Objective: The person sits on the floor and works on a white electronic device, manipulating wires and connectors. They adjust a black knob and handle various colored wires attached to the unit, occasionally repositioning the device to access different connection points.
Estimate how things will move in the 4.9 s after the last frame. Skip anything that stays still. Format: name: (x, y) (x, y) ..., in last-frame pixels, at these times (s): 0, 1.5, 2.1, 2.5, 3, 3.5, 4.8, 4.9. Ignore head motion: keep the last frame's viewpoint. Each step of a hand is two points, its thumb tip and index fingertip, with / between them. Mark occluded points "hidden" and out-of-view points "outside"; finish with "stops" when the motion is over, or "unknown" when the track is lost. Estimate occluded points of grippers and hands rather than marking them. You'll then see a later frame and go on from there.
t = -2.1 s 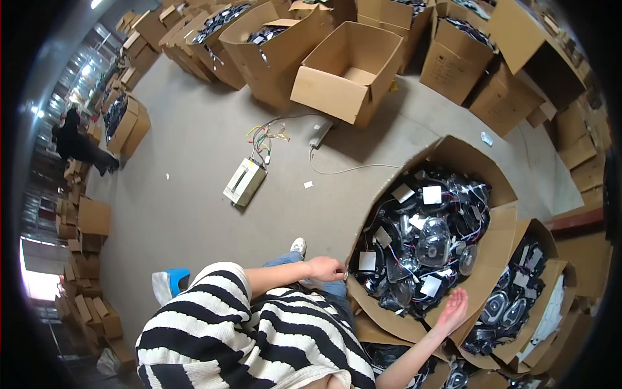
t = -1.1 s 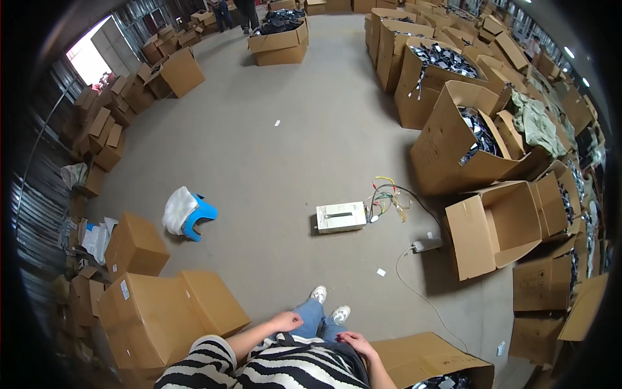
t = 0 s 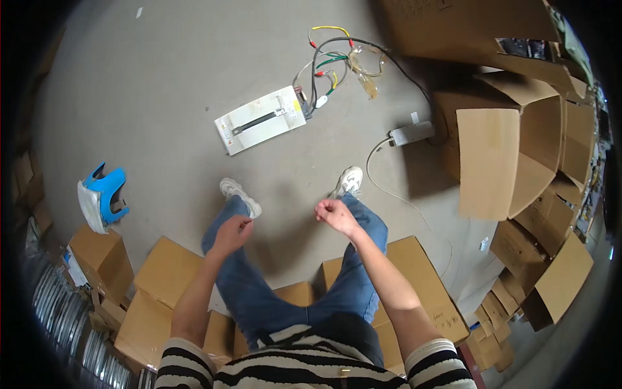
left hand: (251, 224)/(250, 220) (283, 122)/(282, 101) (284, 121)/(283, 101) (285, 121)/(281, 101) (285, 122)/(283, 101) (284, 122)/(283, 101) (286, 117)/(285, 106) (289, 116)/(289, 107)
right hand: (316, 208)/(317, 216) (310, 116)/(313, 122) (310, 115)/(310, 121) (310, 115)/(311, 125) (312, 115)/(311, 122) (311, 116)/(312, 120) (319, 121)/(316, 121) (320, 121)/(316, 121)

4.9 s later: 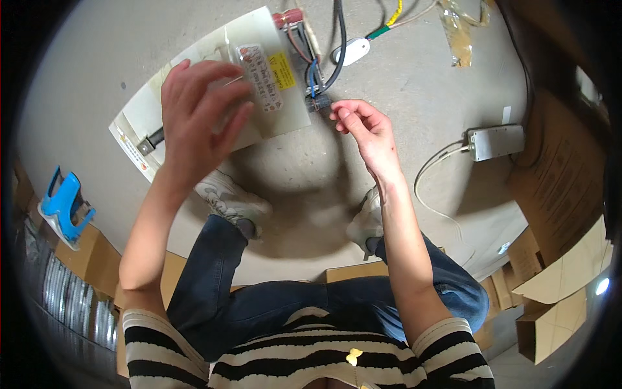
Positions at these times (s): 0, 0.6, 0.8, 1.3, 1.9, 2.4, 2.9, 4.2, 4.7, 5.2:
black terminal knob: (324, 101) (324, 101) (324, 101) (324, 101) (324, 101) (297, 114) (305, 110) (320, 113) stops
blue wire: (312, 77) (312, 77) (312, 77) (312, 77) (312, 77) (312, 77) (312, 77) (316, 83) (315, 75) (327, 74)
left hand: (251, 110)/(246, 85) (323, 97)/(311, 87) (311, 90)/(302, 79) (303, 92)/(291, 72) (325, 73)/(283, 61) (184, 165)/(170, 179) (197, 195)/(191, 208) (222, 183)/(219, 184) (236, 182)/(234, 182) (244, 183)/(240, 184)
right hand: (342, 109)/(332, 106) (355, 141)/(342, 140) (356, 154)/(345, 151) (348, 166)/(338, 159) (299, 129)/(295, 121) (297, 113)/(292, 102) (309, 107)/(303, 100) (321, 60)/(320, 67) (314, 87)/(330, 85) (321, 80)/(331, 87)

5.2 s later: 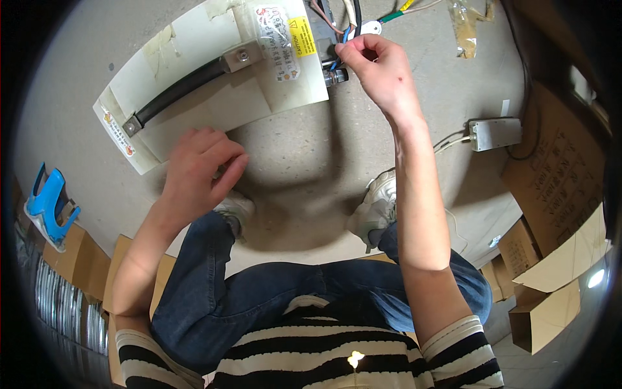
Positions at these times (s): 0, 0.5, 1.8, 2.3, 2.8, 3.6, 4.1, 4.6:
left hand: (240, 160)/(236, 160) (243, 160)/(241, 159) (249, 158)/(243, 158) (250, 158)/(245, 158) stops
right hand: (335, 48)/(342, 58) (332, 50)/(336, 57) (341, 88)/(337, 72) (345, 90)/(342, 75) (343, 87)/(338, 73) (343, 87)/(340, 75) (344, 89)/(342, 78) (342, 99)/(347, 90)

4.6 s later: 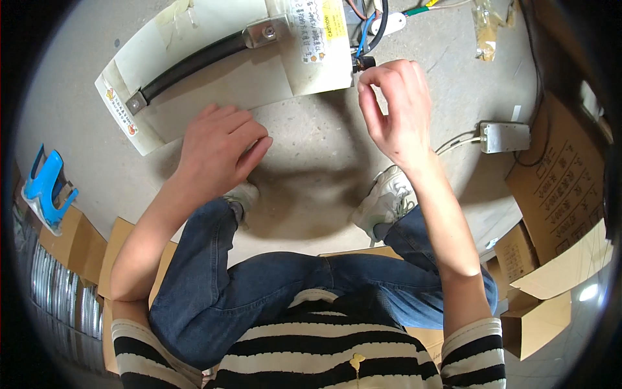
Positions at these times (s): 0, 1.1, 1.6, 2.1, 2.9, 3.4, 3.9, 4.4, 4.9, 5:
black terminal knob: (368, 63) (360, 69) (361, 71) (357, 71) (359, 69) stops
blue wire: (363, 35) (363, 35) (363, 35) (363, 35) (363, 35) (364, 44) (365, 52) stops
left hand: (262, 141)/(257, 139) (349, 30)/(356, 22) (334, 41)/(341, 31) (314, 30)/(318, 23) (283, 37)/(292, 30) (359, 52)/(370, 44) (358, 40)/(353, 34) (360, 39)/(351, 32) (357, 37)/(348, 29) (355, 37)/(347, 29)
right hand: (363, 88)/(370, 79) (362, 62)/(353, 74) (359, 54)/(356, 86) (359, 52)/(357, 94) (357, 63)/(368, 92) (369, 57)/(364, 78) (366, 64)/(360, 71) (363, 67)/(358, 74) (364, 67)/(361, 77) (364, 71)/(359, 70)

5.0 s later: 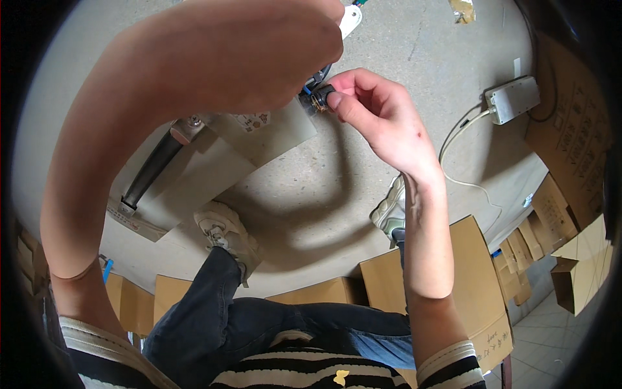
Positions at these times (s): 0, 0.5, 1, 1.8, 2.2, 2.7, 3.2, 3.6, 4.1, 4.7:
left hand: (292, 73)/(283, 63) (298, 79)/(290, 74) (290, 71)/(295, 65) (284, 69)/(288, 68) (283, 76)/(286, 69) (300, 78)/(289, 81) (285, 77)/(291, 71) (305, 76)/(290, 77) (313, 68)/(292, 77) (305, 66)/(297, 67)
right hand: (329, 99)/(324, 97) (332, 101)/(326, 94) (320, 109)/(325, 115) (325, 118)/(327, 117) (315, 107)/(319, 119) (320, 104)/(321, 119) (325, 106)/(321, 118) (325, 111)/(322, 116) (323, 118)/(325, 122) (326, 120)/(328, 123)

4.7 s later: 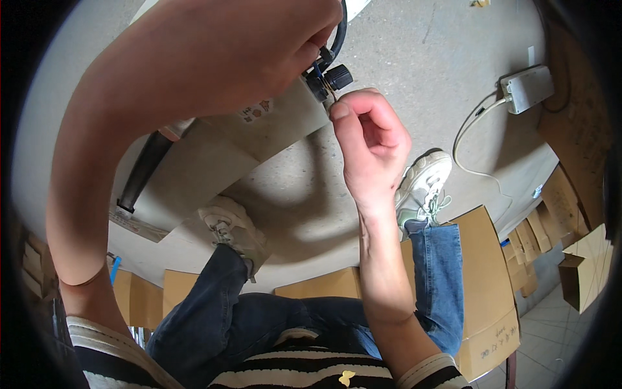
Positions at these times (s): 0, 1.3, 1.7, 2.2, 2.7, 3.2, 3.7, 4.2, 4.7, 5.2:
blue wire: (318, 71) (320, 73) (316, 55) (310, 58) (301, 38) hidden hidden hidden hidden hidden
left hand: (303, 47)/(294, 49) (290, 70)/(286, 57) (293, 98)/(292, 79) (292, 111)/(304, 88) (148, 236)/(156, 198) (227, 361)/(213, 353) outside unknown
right hand: (331, 109)/(334, 111) (331, 102)/(331, 105) (334, 100)/(332, 101) (329, 100)/(328, 105) (365, 116)/(353, 122) (317, 300)/(322, 301) outside unknown

